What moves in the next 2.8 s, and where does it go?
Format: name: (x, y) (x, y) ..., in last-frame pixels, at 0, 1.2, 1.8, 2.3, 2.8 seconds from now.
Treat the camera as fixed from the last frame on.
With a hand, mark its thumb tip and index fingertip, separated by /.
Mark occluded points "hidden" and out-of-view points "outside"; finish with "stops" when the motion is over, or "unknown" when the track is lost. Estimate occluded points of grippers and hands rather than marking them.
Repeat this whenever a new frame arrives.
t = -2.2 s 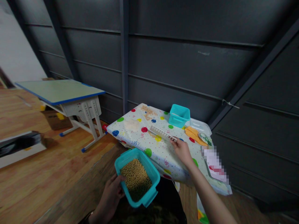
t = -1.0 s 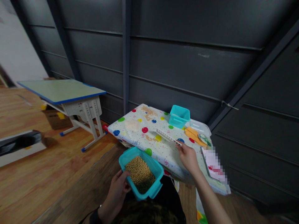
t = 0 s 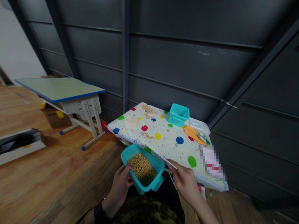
teal plastic container of soybeans: (143, 167) (140, 167) (137, 164) stops
white slotted plastic plate: (160, 159) (158, 149) (156, 144) (152, 148) (154, 134)
left hand: (135, 166)/(132, 166) (132, 165)/(128, 165) (130, 164)/(127, 164) (129, 163)/(126, 163) (127, 163)/(125, 162)
right hand: (173, 167)/(165, 160) (169, 156)/(163, 151) (166, 153)/(161, 149) (165, 156)/(158, 151) (163, 141)/(160, 138)

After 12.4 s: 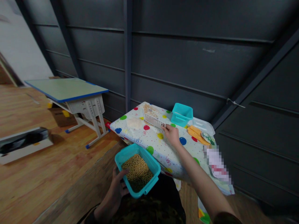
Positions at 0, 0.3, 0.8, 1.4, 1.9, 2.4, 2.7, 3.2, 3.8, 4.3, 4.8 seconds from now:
white slotted plastic plate: (155, 121) (155, 123) (158, 121) (155, 123) (158, 126) (155, 126) (159, 123) (155, 121) (157, 127) (158, 117) (158, 118)
right hand: (163, 127)/(162, 130) (163, 126)/(162, 127) (166, 125)/(165, 129) (161, 127)/(165, 134) (164, 130)/(164, 133) (159, 130)/(157, 131) (163, 127)/(161, 128) (160, 125)/(160, 130) (160, 130)/(159, 135) (164, 119)/(164, 121) (164, 120)/(165, 123)

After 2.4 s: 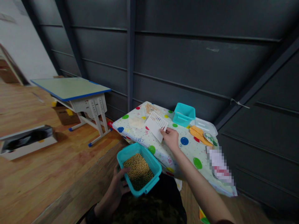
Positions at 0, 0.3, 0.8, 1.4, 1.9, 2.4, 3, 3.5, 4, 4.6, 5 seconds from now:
white slotted plastic plate: (156, 126) (161, 123) (157, 121) (159, 127) (160, 116) (159, 118) (160, 117) (159, 120) (160, 119) (160, 120) (161, 122)
right hand: (161, 130)/(159, 131) (165, 127)/(163, 128) (161, 125)/(161, 130) (162, 130)/(160, 135) (166, 119)/(166, 121) (165, 119)/(167, 123) (167, 120)/(167, 122) (166, 121)/(167, 123) (167, 120)/(168, 122) (166, 121)/(168, 123) (167, 122)/(169, 125)

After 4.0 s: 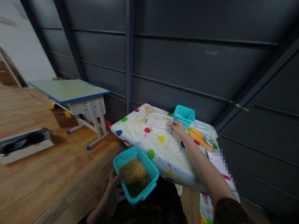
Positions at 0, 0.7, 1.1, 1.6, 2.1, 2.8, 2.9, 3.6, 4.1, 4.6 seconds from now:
teal plastic container of soybeans: (135, 175) (136, 175) (136, 175) (137, 174) (140, 171) (141, 171) (141, 171) (141, 171) (140, 170) (138, 169)
white slotted plastic plate: (159, 121) (160, 123) (160, 124) (162, 129) (165, 137) (169, 152) (168, 153) (173, 146) (169, 146) (169, 142)
right hand: (166, 123)/(167, 125) (165, 124)/(167, 125) (166, 125)/(169, 127) (169, 131)/(170, 132) (170, 140)/(170, 140) (175, 157)/(173, 155) (174, 158)/(173, 156) (178, 151)/(177, 149) (175, 150)/(174, 149) (173, 147)/(173, 145)

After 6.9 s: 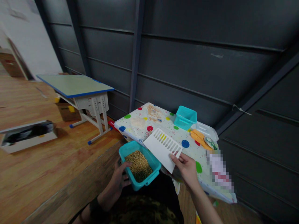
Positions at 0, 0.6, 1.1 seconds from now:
white slotted plastic plate: (163, 149) (172, 140) (166, 136)
right hand: (170, 154)/(168, 152) (176, 145)/(175, 144) (170, 140)/(168, 139)

